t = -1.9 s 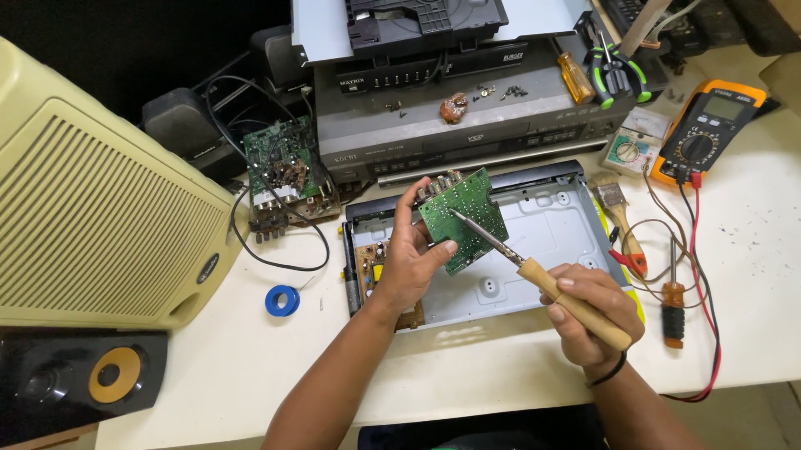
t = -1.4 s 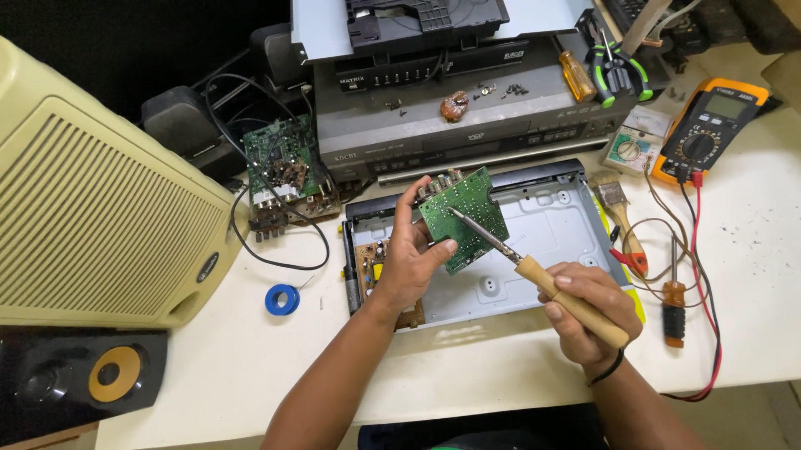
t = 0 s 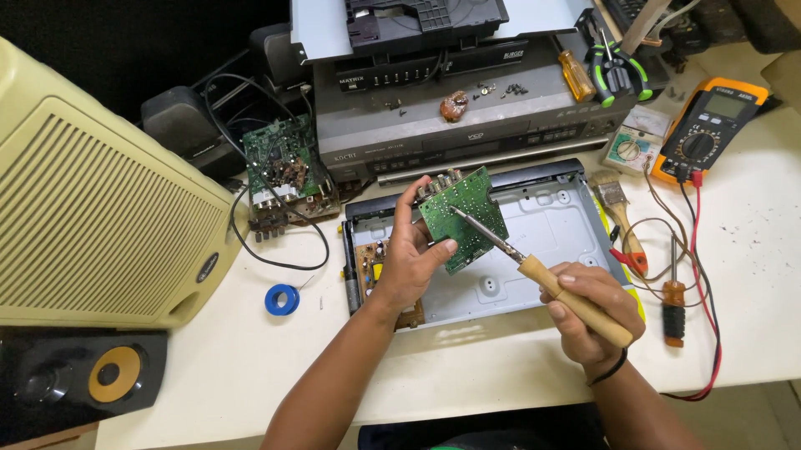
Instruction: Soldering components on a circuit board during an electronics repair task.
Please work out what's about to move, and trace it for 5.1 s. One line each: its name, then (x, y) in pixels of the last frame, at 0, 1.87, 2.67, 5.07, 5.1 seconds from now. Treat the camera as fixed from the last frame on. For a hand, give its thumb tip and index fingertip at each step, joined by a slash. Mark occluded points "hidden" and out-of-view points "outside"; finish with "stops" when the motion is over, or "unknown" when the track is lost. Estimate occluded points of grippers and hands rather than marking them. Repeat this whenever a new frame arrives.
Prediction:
wooden-handled soldering iron: (539, 273) (796, 298) (547, 259) (795, 296) (794, 297)
right hand: (554, 302)/(562, 284) outside/(782, 313) (578, 280)/(572, 260) (783, 315)/(775, 324) (783, 315)/(775, 324)

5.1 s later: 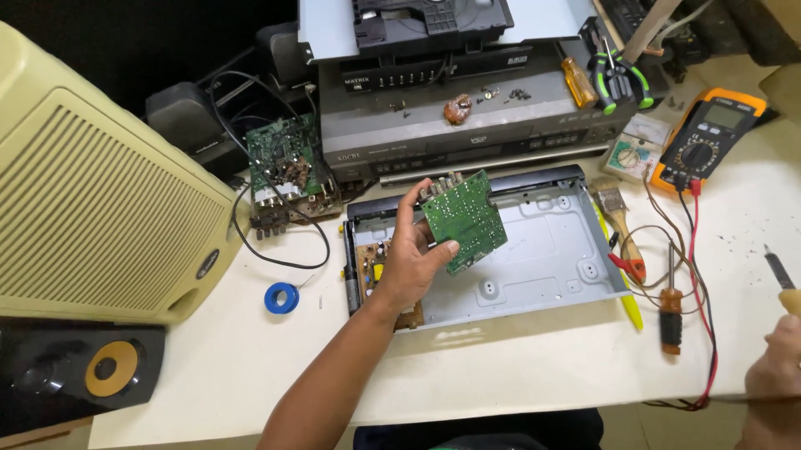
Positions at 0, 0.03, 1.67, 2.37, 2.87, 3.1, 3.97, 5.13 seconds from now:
wooden-handled soldering iron: (792, 301) (791, 302) (546, 265) (790, 242) (724, 285) (692, 305) (536, 283) (533, 284)
right hand: (781, 320)/(772, 329) (781, 320)/(772, 329) (574, 292)/(574, 267) (796, 343)/(782, 284) unknown

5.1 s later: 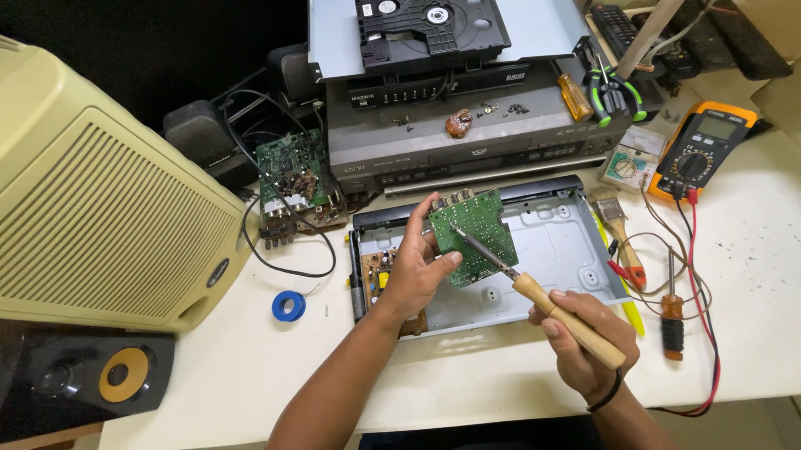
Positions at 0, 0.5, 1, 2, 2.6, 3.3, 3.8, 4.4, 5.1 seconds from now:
wooden-handled soldering iron: (533, 291) (652, 303) (612, 299) (535, 293) stops
right hand: (548, 324)/(555, 295) (671, 347)/(684, 310) outside/(796, 339) (549, 330)/(558, 298) stops

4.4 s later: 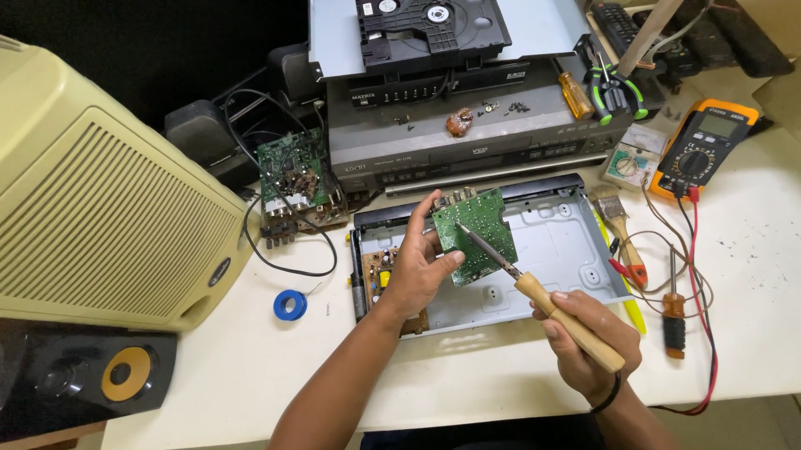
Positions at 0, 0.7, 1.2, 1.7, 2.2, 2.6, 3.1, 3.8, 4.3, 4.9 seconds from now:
wooden-handled soldering iron: (534, 291) (533, 291) (568, 299) (574, 299) (580, 300) (550, 293) (546, 292) (544, 293) (544, 294) (553, 300)
right hand: (548, 328)/(558, 296) (546, 329)/(556, 296) (579, 335)/(595, 309) (793, 335)/(768, 306) (597, 331)/(607, 303) (564, 321)/(572, 296) (562, 319)/(570, 295) (558, 325)/(565, 298) (557, 327)/(566, 300) (567, 334)/(577, 306)

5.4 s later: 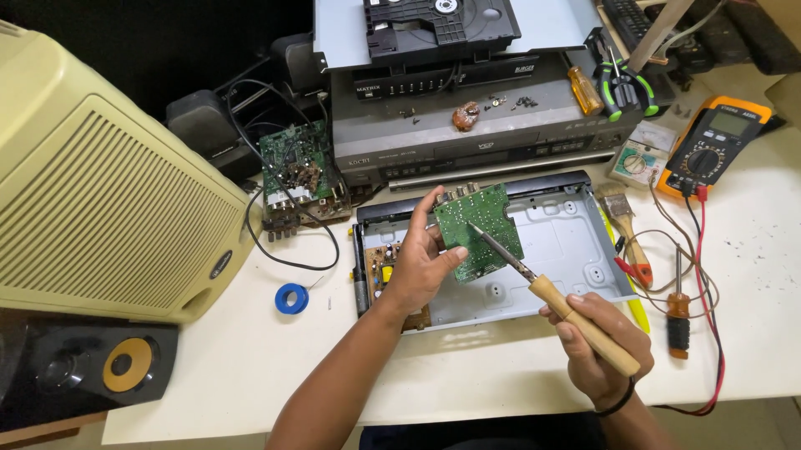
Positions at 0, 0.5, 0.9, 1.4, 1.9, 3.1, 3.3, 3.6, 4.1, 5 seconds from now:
wooden-handled soldering iron: (548, 292) (545, 294) (543, 295) (544, 297) (544, 296) (537, 304) (536, 304) stops
right hand: (562, 328)/(572, 299) (559, 328)/(570, 299) (555, 332)/(568, 304) (555, 332)/(567, 306) (556, 331)/(567, 305) (545, 334)/(557, 316) (544, 334)/(554, 318) (540, 335)/(548, 322) stops

